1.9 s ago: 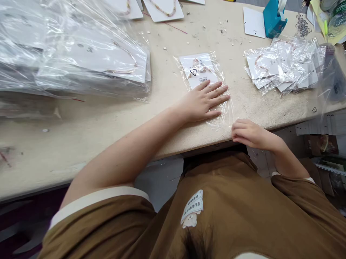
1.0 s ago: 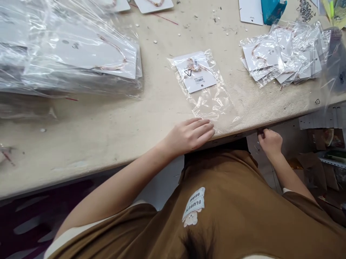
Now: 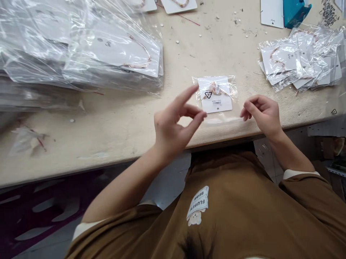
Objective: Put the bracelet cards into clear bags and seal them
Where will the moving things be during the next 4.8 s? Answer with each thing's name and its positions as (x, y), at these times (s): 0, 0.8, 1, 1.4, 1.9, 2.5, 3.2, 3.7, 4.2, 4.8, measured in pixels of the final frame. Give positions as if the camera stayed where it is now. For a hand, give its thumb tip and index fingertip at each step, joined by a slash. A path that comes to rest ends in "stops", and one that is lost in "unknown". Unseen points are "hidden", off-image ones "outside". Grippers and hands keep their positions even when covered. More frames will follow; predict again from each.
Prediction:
bracelet card packed in a clear bag: (216, 99) (215, 98) (215, 98) (221, 99) (217, 95) (217, 94) (291, 65) (298, 45) (292, 44) (292, 44)
clear self-seal plastic bag: hidden hidden hidden hidden hidden hidden hidden hidden outside (229, 94)
left hand: (202, 113)/(198, 81) (197, 85)/(199, 67) (196, 83)/(198, 68) (225, 104)/(231, 83) (224, 109)/(227, 82) (214, 117)/(219, 94) (322, 26)/(299, 36) (292, 53)/(292, 46) (331, 84)/(301, 60) (244, 29)/(232, 50)
right hand: (245, 102)/(245, 108) (229, 81)/(237, 88) (229, 83)/(236, 89) (229, 83)/(235, 88) (207, 97)/(209, 71) (227, 83)/(226, 66) (320, 94)/(336, 86) (324, 90)/(329, 85) outside (252, 48)/(254, 22)

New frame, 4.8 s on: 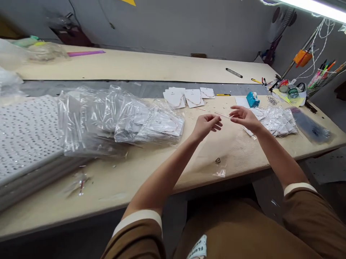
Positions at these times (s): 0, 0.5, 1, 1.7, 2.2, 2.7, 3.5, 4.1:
clear self-seal plastic bag: (222, 142) (218, 123) (216, 131) (216, 131) (214, 128) (214, 128) (216, 129) (217, 130)
white card with a rose-gold bracelet: (194, 98) (194, 98) (194, 98) (196, 97) (236, 155) (234, 158) (258, 143) (258, 143)
left hand: (223, 115)/(220, 121) (220, 146)/(220, 143) (225, 151)/(222, 143) (219, 146)/(220, 144) (221, 143)/(221, 143) (220, 143)/(219, 146) (221, 150)/(220, 153) (222, 145)/(220, 142)
right hand: (229, 120)/(230, 110) (234, 139)/(236, 143) (231, 148)/(229, 148) (201, 95)/(201, 93) (246, 160)/(243, 163) (247, 162)/(241, 165) (262, 151)/(267, 145) (261, 149)/(266, 145)

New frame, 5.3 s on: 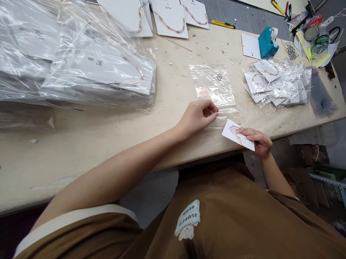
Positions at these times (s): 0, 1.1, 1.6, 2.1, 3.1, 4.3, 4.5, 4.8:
clear self-seal plastic bag: (215, 92) (217, 93) (219, 93) (220, 93) (218, 95) (220, 97) (219, 99) (219, 103)
white card with a rose-gold bracelet: (238, 135) (246, 130) (266, 123) (266, 122) (266, 117) (248, 145) stops
right hand: (243, 142)/(247, 140) (256, 136)/(260, 135) (268, 130)/(274, 125) (267, 130)/(273, 125) (273, 119)/(277, 115) (255, 150)/(253, 147) stops

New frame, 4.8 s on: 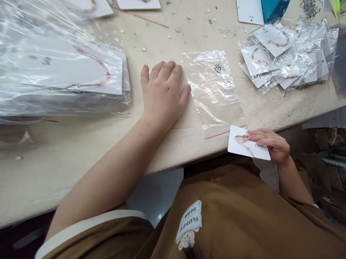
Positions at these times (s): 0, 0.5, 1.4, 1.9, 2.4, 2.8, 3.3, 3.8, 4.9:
clear self-seal plastic bag: (214, 92) (216, 89) (223, 106) (214, 103) (211, 98) (218, 85) (218, 86) (220, 78) (224, 76)
white card with a rose-gold bracelet: (249, 142) (253, 138) (229, 112) (229, 117) (253, 91) outside outside (268, 12) outside
left hand: (189, 88)/(183, 67) (219, 120)/(221, 112) (197, 127)/(218, 80) (210, 100)/(207, 100) (203, 92)/(193, 81) (224, 39)/(207, 17) unknown
right hand: (257, 147)/(255, 145) (259, 144)/(261, 140) (239, 110)/(235, 100) (238, 116)/(235, 107) (266, 95)/(268, 82) outside outside outside unknown

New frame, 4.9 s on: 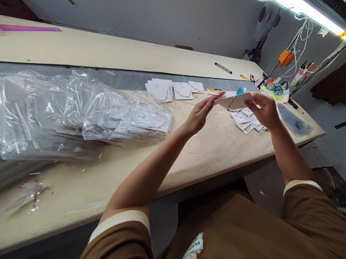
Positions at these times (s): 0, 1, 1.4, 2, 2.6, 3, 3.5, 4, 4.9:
clear self-seal plastic bag: (222, 121) (231, 120) (234, 119) (225, 123) (216, 123) (217, 123) (218, 126) (214, 130) (218, 112)
white card with a rose-gold bracelet: (234, 101) (247, 114) (248, 111) (226, 105) (221, 97) (221, 98) (212, 101) (212, 104) (216, 129)
left hand: (216, 99)/(226, 96) (232, 122)/(241, 112) (232, 125)/(242, 112) (217, 102)/(224, 99) (217, 110)/(215, 90) (219, 112)/(213, 90) (213, 99)/(209, 98) (210, 102)/(211, 98) (209, 85)/(207, 81)
right hand: (244, 101)/(242, 101) (252, 113)/(251, 106) (252, 109)/(255, 101) (240, 104)/(237, 89) (231, 89)/(236, 95) (235, 91)/(233, 89) (225, 110)/(221, 114) (219, 108)/(220, 110) (235, 87)/(233, 89)

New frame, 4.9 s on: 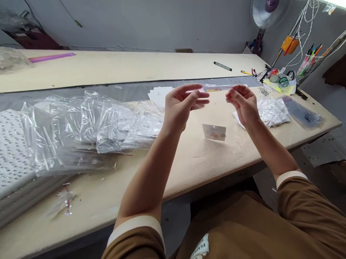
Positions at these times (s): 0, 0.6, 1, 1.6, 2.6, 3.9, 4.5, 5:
clear self-seal plastic bag: (215, 115) (224, 123) (224, 121) (221, 119) (221, 118) (222, 127) (220, 128) (219, 129)
white card with a rose-gold bracelet: (215, 132) (227, 141) (225, 138) (223, 131) (221, 131) (222, 128) (219, 129) (219, 130)
left hand: (202, 90)/(201, 86) (230, 92)/(228, 97) (216, 79)/(214, 82) (191, 89)/(197, 100) (213, 101)/(212, 99) (209, 136)/(214, 137) (206, 134)/(198, 136) (199, 128)/(198, 131)
right hand: (229, 88)/(228, 89) (230, 92)/(236, 77) (231, 93)/(234, 84) (234, 94)/(238, 89) (229, 97)/(232, 92) (238, 146)/(231, 147) (214, 140)/(206, 132) (216, 128)/(215, 118)

